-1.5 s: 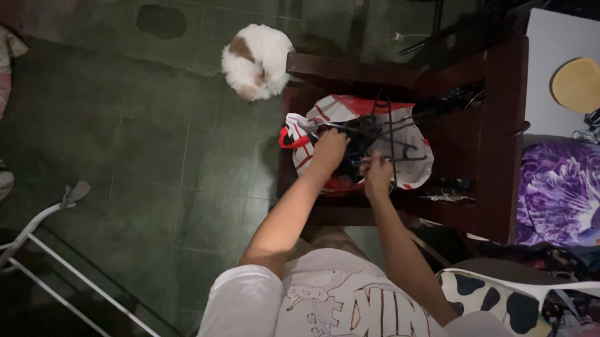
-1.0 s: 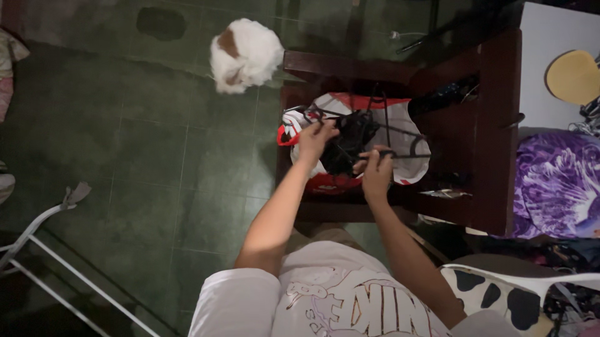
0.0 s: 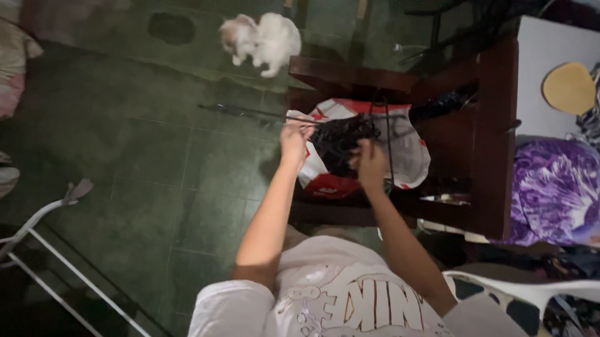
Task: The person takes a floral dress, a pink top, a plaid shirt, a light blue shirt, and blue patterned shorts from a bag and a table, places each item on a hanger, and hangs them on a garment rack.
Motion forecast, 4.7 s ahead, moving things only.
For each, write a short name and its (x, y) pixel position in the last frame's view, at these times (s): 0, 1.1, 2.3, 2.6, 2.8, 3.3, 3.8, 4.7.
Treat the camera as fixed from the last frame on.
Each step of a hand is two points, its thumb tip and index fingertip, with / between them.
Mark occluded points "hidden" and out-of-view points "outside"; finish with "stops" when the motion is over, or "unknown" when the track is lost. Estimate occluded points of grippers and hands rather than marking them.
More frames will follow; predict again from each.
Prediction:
black plastic hanger: (277, 116) hidden (591, 82) (578, 67) (581, 71) (550, 95) (470, 157) (319, 129)
black plastic hanger: (384, 136) (406, 128) hidden hidden hidden hidden hidden hidden
small floral dress: hidden hidden outside outside outside outside (338, 309) (122, 290)
left hand: (297, 120)/(306, 117) (336, 166)/(336, 162) (536, 155)/(540, 151) (516, 147)/(519, 144) (512, 151)/(516, 148) (534, 159)/(543, 148) (344, 220)/(272, 157) (98, 241)/(112, 221)
right hand: (366, 143)/(360, 145) (388, 177)/(400, 152) outside outside outside outside (387, 151)/(367, 160) (243, 159)/(243, 162)

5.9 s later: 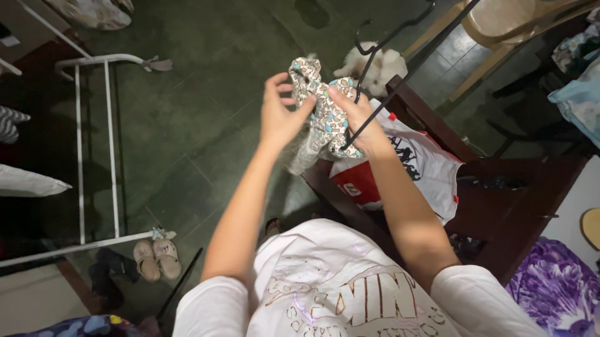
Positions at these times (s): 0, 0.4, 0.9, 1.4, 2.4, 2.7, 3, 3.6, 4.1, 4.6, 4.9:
black plastic hanger: (403, 66) (381, 103) (376, 134) (349, 106) (312, 130) (311, 134) (312, 138) (314, 143) (314, 144) (295, 125) (290, 107)
small floral dress: (322, 112) (329, 125) (300, 101) (335, 108) (304, 135) (303, 141) (306, 145) (308, 149) (312, 153) (310, 137) (304, 127)
left hand: (310, 101)/(283, 79) (312, 97)/(315, 96) (306, 68)/(307, 67) (342, 99)/(335, 79) (307, 113)/(303, 101) (317, 118)/(311, 113) (317, 117)/(309, 111) (324, 118)/(308, 114) (324, 116)/(315, 114) (285, 99)/(277, 107) (282, 83)/(265, 97)
right hand: (334, 89)/(327, 87) (361, 110)/(369, 121) (410, 150)/(405, 150) (352, 125)/(352, 124) (341, 123)/(341, 111) (336, 120)/(338, 114) (331, 121)/(332, 124) (324, 130)/(327, 133) (328, 128)/(328, 130) (379, 110)/(376, 109) (385, 104)/(385, 107)

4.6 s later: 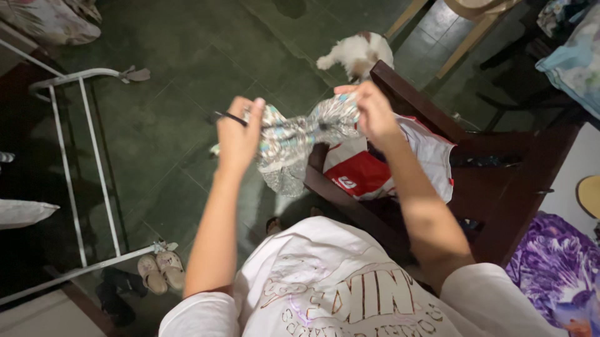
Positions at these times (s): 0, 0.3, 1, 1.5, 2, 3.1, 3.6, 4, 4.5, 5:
black plastic hanger: (277, 127) (268, 111) (266, 111) (270, 119) (276, 132) (295, 143) (305, 145) (305, 143) (303, 145) (301, 149)
small floral dress: (291, 142) (282, 133) (288, 142) (291, 146) (295, 153) (302, 164) (311, 163) (311, 162) (307, 165) (307, 167)
left hand: (262, 103)/(255, 112) (255, 89)/(240, 104) (251, 86)/(236, 105) (275, 103)/(255, 108) (276, 112)/(257, 117) (294, 130)/(289, 122) (303, 132)/(301, 126) (304, 131)/(306, 126) (302, 130)/(303, 122) (301, 133)/(300, 121)
right hand: (361, 101)/(357, 100) (366, 94)/(367, 97) (370, 97)/(365, 101) (355, 115)/(353, 117) (357, 113)/(348, 116) (330, 143)/(331, 140) (343, 115)/(338, 109) (333, 124)/(331, 118) (323, 140)/(323, 125) (324, 138)/(320, 128)

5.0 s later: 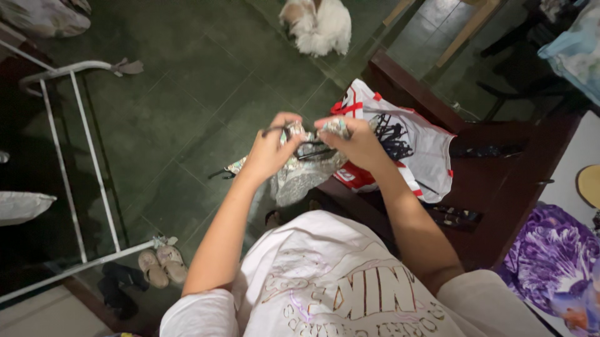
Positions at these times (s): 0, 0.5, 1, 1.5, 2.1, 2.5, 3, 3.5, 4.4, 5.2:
black plastic hanger: (298, 148) (299, 154) (298, 153) (299, 153) (303, 151) (304, 153) (302, 151) (302, 152) (305, 155) (309, 156)
left hand: (298, 131)/(296, 119) (304, 140)/(297, 140) (305, 133)/(304, 135) (305, 134)/(312, 130) (306, 139)/(302, 135) (304, 139)/(297, 139) (309, 136)/(302, 134) (306, 134)/(300, 134) (306, 144)/(306, 141) (304, 145)/(316, 127)
right hand: (322, 137)/(317, 127) (316, 150)/(312, 144) (317, 150)/(313, 145) (314, 147)/(312, 142) (316, 142)/(318, 135) (318, 149)/(317, 143) (319, 145)/(321, 139) (318, 146)/(319, 140) (319, 145)/(319, 138) (319, 141)/(316, 133)

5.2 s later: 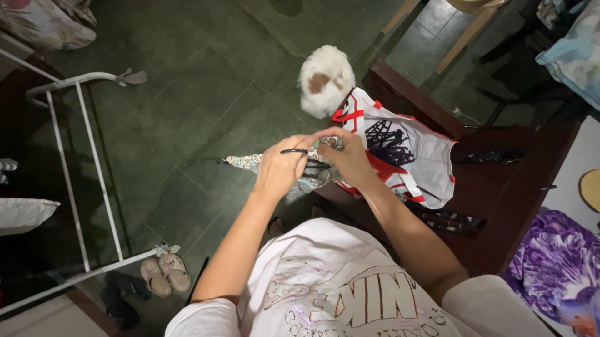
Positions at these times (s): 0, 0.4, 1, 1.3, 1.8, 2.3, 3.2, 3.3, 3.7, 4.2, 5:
black plastic hanger: (309, 164) (308, 165) (311, 169) (310, 170) (307, 166) (305, 169) (302, 164) (302, 163) (301, 154) (317, 110) (290, 96)
small floral dress: (309, 176) (308, 178) (312, 181) (310, 183) (308, 180) (307, 180) (306, 176) (300, 178) (292, 173) (302, 144) (284, 145)
left hand: (304, 153)/(315, 135) (306, 153)/(311, 136) (304, 155)/(310, 143) (305, 157)/(311, 146) (301, 159)/(311, 144) (298, 151)/(296, 140) (308, 162)/(292, 136) (303, 160)/(288, 154) (294, 140)/(276, 148) (267, 124)/(254, 124) (216, 116)/(198, 117)
right hand: (319, 149)/(316, 141) (315, 144)/(320, 143) (317, 152)/(317, 148) (316, 153)/(317, 151) (312, 145)/(314, 141) (310, 150)/(312, 146) (315, 138)/(316, 130) (314, 143)/(315, 135) (326, 152)/(343, 150) (353, 120)/(366, 121) (324, 100)/(337, 99)

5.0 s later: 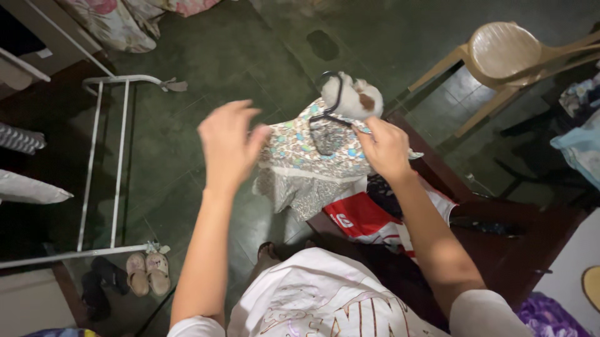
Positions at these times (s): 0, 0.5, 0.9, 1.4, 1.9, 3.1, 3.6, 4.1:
black plastic hanger: (326, 119) (291, 110) (271, 117) (239, 117) (144, 101) hidden hidden hidden
small floral dress: (309, 161) (293, 158) (278, 167) (260, 170) (188, 156) outside outside outside
left hand: (263, 119)/(245, 116) (264, 124)/(247, 138) (244, 125)/(230, 141) (210, 127)/(190, 143) (85, 114)/(74, 131) outside unknown
right hand: (357, 129)/(369, 131) (357, 97)/(356, 93) (310, 130)/(323, 121) (293, 113)/(304, 119) (210, 117)/(234, 111) unknown

